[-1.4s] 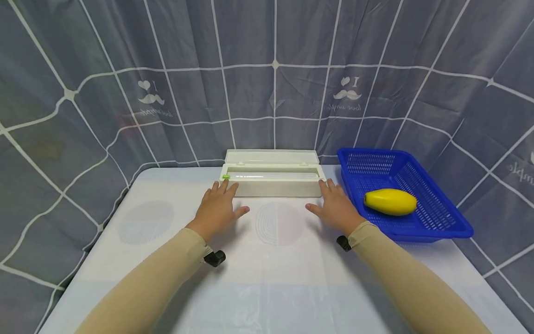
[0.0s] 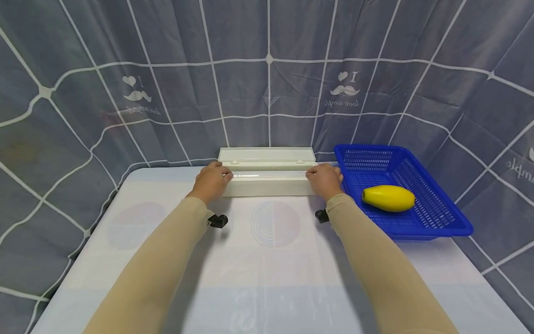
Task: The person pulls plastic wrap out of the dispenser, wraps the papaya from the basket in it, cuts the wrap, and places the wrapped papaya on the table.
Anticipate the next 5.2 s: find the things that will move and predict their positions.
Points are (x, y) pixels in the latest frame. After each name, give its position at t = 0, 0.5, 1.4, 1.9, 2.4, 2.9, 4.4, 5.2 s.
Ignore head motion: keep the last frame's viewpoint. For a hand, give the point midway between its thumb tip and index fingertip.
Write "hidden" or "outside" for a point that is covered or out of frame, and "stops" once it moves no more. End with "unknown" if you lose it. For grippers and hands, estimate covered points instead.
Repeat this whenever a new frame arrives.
clear plastic wrap sheet: (270, 175) (269, 175) (268, 173) (268, 170) (268, 167) (269, 163) (272, 156) (272, 156)
left hand: (228, 174) (228, 173) (228, 169) (227, 164) (224, 158) (221, 153) (216, 138) (210, 138)
right hand: (305, 174) (306, 173) (302, 170) (304, 166) (309, 160) (313, 157) (330, 141) (338, 142)

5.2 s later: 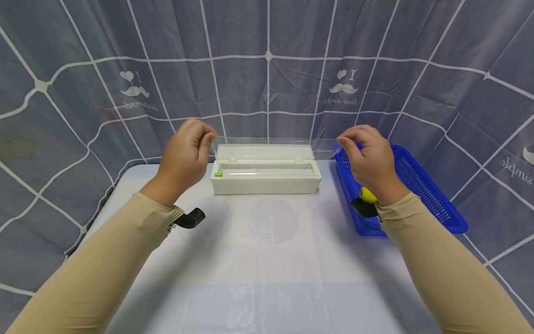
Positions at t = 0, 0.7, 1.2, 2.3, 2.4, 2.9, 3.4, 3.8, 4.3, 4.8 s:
clear plastic wrap sheet: (272, 154) (271, 170) (272, 194) (271, 186) (272, 187) (270, 210) (269, 221) stops
left hand: (211, 136) (207, 166) (210, 212) (207, 191) (207, 196) (216, 248) (219, 272) (217, 269) (215, 266) (209, 273)
right hand: (338, 140) (341, 165) (337, 210) (343, 198) (344, 201) (328, 241) (324, 264) (323, 266) (323, 272) (321, 275)

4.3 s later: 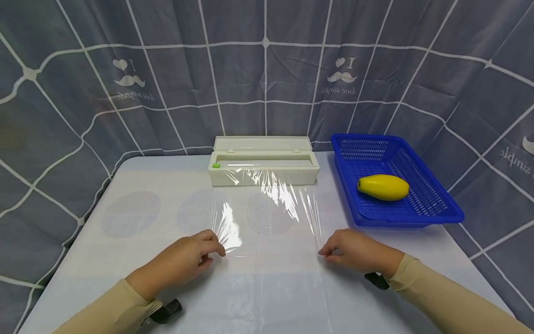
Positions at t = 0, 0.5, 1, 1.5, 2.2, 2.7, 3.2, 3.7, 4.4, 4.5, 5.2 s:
left hand: (212, 257) (206, 264) (212, 262) (215, 253) (217, 246) stops
right hand: (320, 262) (318, 265) (322, 270) (325, 267) (311, 251) (312, 248) (313, 248) (318, 247) (379, 167) (381, 167) (380, 182)

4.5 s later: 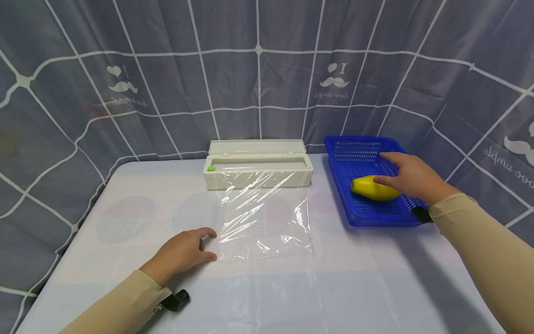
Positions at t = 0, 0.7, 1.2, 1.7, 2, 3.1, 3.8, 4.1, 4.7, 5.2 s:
yellow papaya: (375, 188) (375, 189) (374, 189) (373, 188) (373, 189) (344, 165) (273, 205) (262, 213) (258, 220) (259, 219)
right hand: (374, 167) (373, 183) (377, 186) (378, 189) (379, 190) (345, 168) (277, 206) (264, 214) (260, 220) (260, 219)

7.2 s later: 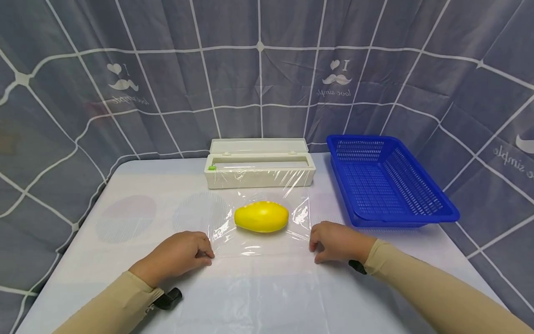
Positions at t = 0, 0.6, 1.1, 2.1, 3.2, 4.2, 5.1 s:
yellow papaya: (262, 217) (262, 217) (262, 217) (260, 205) stops
clear plastic wrap sheet: (261, 213) (260, 211) (261, 204) (259, 191) stops
left hand: (208, 263) (207, 259) (207, 243) (209, 203) (218, 204) (218, 204) (207, 200)
right hand: (312, 259) (312, 247) (315, 226) (308, 197) (305, 200) (285, 194) (274, 204)

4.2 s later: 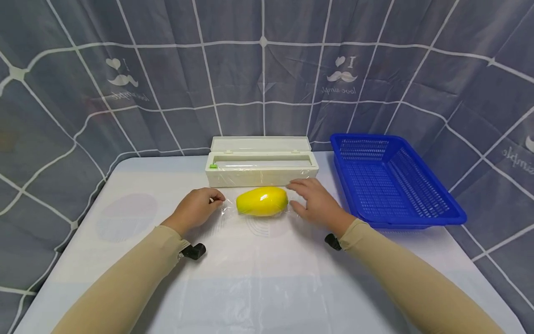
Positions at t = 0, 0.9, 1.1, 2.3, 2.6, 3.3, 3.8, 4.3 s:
yellow papaya: (263, 201) (263, 202) (263, 202) (261, 194) (261, 193) (261, 186) stops
clear plastic wrap sheet: (263, 190) (263, 190) (263, 190) (262, 186) (262, 185) (261, 182) stops
left hand: (219, 203) (208, 200) (227, 199) (243, 195) (243, 193) (244, 186) stops
right hand: (288, 194) (276, 204) (276, 204) (273, 192) (273, 189) (270, 186) stops

